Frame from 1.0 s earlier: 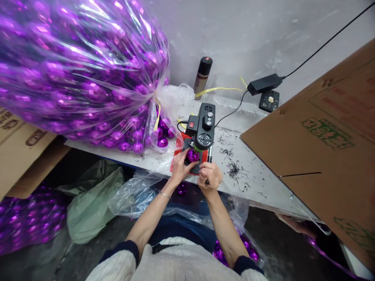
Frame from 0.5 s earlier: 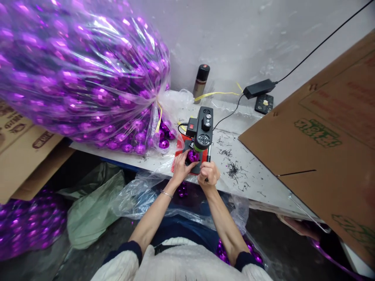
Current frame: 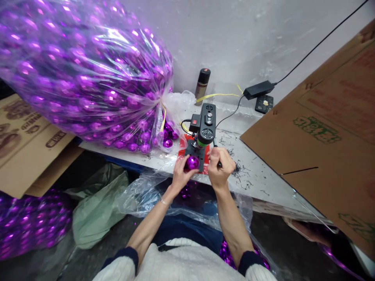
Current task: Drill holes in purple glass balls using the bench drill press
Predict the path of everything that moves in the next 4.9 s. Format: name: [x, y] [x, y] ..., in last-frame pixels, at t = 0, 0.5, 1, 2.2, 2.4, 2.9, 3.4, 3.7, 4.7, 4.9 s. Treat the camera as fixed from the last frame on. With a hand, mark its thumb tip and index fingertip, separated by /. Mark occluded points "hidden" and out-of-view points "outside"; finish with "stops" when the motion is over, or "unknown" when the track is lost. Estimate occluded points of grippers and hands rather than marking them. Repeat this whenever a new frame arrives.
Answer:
black drill press lever: [218, 158] [212, 164] [213, 164] [216, 162] [216, 162] [218, 159] [211, 164] [210, 165] [217, 162] [214, 162]
shiny purple ball: [168, 143] [164, 137] [169, 139] [194, 154] [194, 158] [196, 155] [196, 154] [196, 155] [194, 157] [194, 182]
left hand: [198, 171]/[190, 157] [177, 142]/[175, 140] [175, 139]/[171, 134] [197, 161]/[192, 149] [197, 164]/[192, 151] [200, 162]/[195, 149] [200, 162]/[195, 148] [199, 162]/[195, 149] [199, 165]/[193, 150] [200, 191]/[193, 173]
right hand: [213, 153]/[207, 158] [208, 160]/[203, 167] [209, 159]/[204, 166] [212, 156]/[207, 162] [212, 156]/[207, 162] [213, 153]/[208, 160] [208, 162]/[202, 167] [208, 164]/[202, 167] [212, 155]/[206, 163] [211, 156]/[205, 163]

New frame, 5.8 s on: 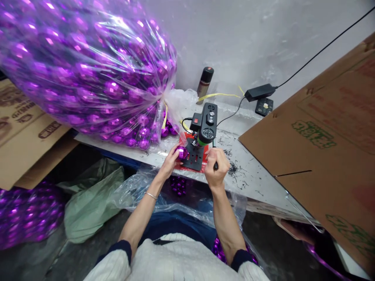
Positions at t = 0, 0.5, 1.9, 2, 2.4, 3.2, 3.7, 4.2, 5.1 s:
black drill press lever: [215, 159] [218, 156] [204, 166] [206, 167] [214, 160] [213, 162] [218, 158] [217, 159] [210, 163]
shiny purple ball: [182, 153] [192, 153] [194, 153] [194, 154] [191, 186] hidden hidden hidden hidden
shiny purple ball: [173, 130] [173, 130] [173, 130] [173, 130] [173, 130] [174, 135] [188, 153] [193, 154] [195, 152]
left hand: [179, 149]/[181, 144] [197, 159]/[192, 147] [197, 158]/[193, 147] [197, 158]/[193, 147] [194, 194]/[192, 177] [179, 140]/[175, 129] [192, 154]/[187, 146] [198, 159]/[193, 147] [199, 159]/[193, 147]
right hand: [212, 153]/[204, 159] [215, 149]/[208, 157] [204, 163]/[199, 167] [205, 162]/[200, 167] [212, 154]/[205, 160] [210, 156]/[204, 161] [214, 151]/[207, 157] [213, 153]/[206, 158] [207, 162]/[201, 164]

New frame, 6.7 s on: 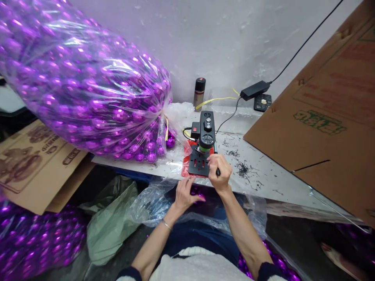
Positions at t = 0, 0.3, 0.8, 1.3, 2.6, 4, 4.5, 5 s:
shiny purple ball: [170, 142] [170, 137] [177, 151] [196, 160] [200, 158] stops
left hand: [201, 190]/[194, 175] [174, 141]/[174, 138] [179, 151]/[177, 144] [201, 163]/[194, 154] [207, 165]/[199, 154] stops

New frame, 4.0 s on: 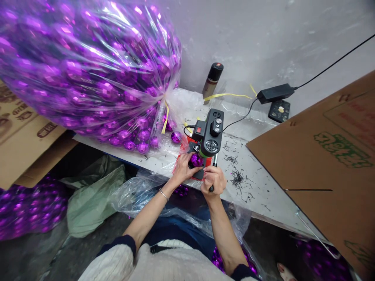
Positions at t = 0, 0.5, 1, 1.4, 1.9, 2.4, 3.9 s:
black drill press lever: [213, 177] [213, 177] [211, 177] [221, 176] [217, 176] [221, 175] [213, 177]
shiny purple ball: [196, 160] [196, 160] [196, 161] [191, 185] hidden hidden hidden
shiny purple ball: [176, 137] [176, 137] [176, 137] [176, 137] [173, 138] [171, 145] [197, 160]
left hand: [201, 166]/[196, 153] [201, 166]/[196, 154] [201, 166]/[196, 154] [198, 191]/[191, 171] [178, 140]/[175, 138] [174, 144]/[170, 137] [201, 167]/[196, 153]
right hand: [211, 176]/[203, 178] [210, 176]/[203, 178] [208, 176]/[202, 180] [217, 168]/[209, 174] [213, 171]/[206, 177] [217, 168]/[209, 175] [209, 175]/[203, 177]

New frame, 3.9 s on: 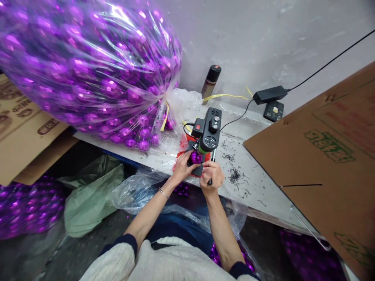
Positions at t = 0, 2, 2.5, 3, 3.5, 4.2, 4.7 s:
shiny purple ball: hidden hidden [182, 158] [194, 158] stops
left hand: [200, 164]/[195, 151] [181, 125]/[178, 119] [184, 158]/[180, 153] [198, 162]/[193, 152] stops

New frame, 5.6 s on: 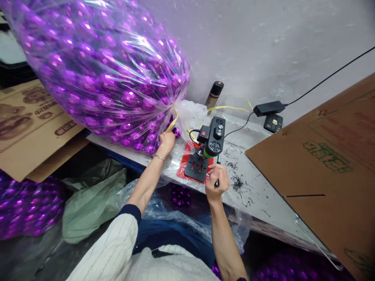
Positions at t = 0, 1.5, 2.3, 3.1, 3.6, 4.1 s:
shiny purple ball: hidden [198, 162] [200, 163] [200, 163] [198, 182] hidden
left hand: [176, 134]/[172, 135] [202, 168]/[196, 156] [203, 169]/[199, 157] [203, 169]/[199, 157] [202, 194]/[199, 175] [179, 138]/[178, 133]

